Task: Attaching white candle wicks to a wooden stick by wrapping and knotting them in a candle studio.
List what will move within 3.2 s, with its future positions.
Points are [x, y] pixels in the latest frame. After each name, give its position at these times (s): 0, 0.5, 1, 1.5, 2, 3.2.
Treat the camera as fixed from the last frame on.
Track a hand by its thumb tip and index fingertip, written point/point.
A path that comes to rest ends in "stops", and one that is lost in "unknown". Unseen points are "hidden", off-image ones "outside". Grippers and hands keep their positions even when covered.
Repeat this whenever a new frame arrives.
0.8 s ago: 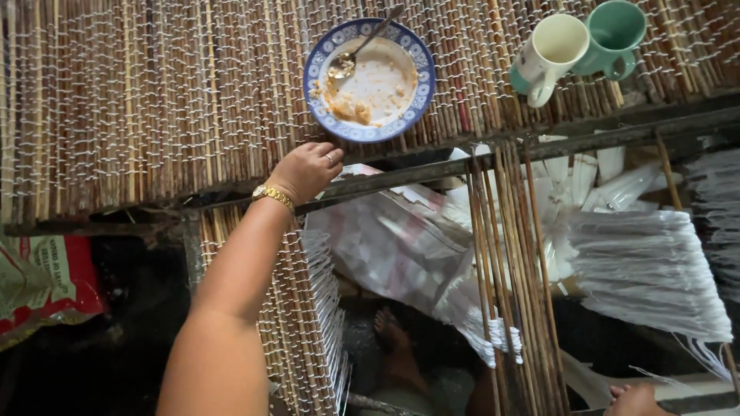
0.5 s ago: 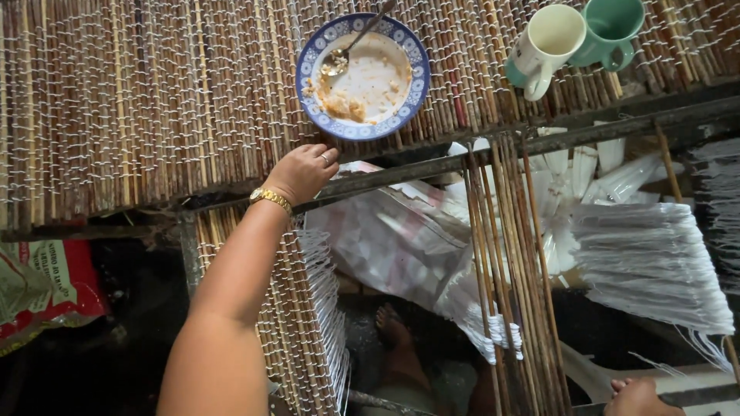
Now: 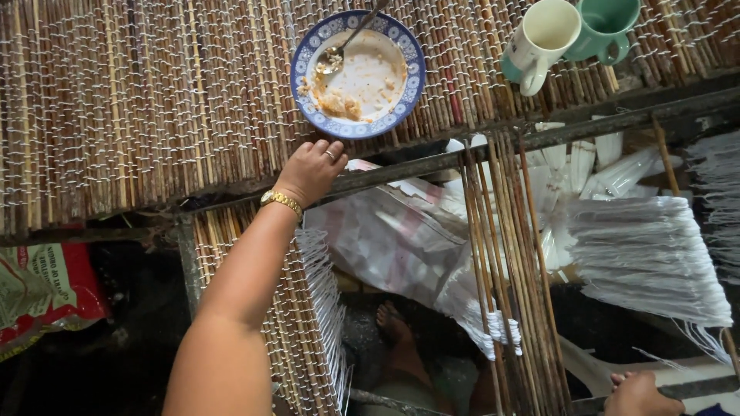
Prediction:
blue-rimmed plate with food scraps: [357, 74] [357, 74] [362, 72] [249, 74] [247, 81] [247, 81]
metal spoon: [348, 40] [348, 40] [351, 41] [231, 47] [229, 57] [229, 57]
left hand: [336, 166]/[346, 156] [342, 157]/[349, 151] [328, 120]/[330, 118] [241, 133]/[238, 130] [311, 168]/[315, 147] [389, 139]/[393, 134]

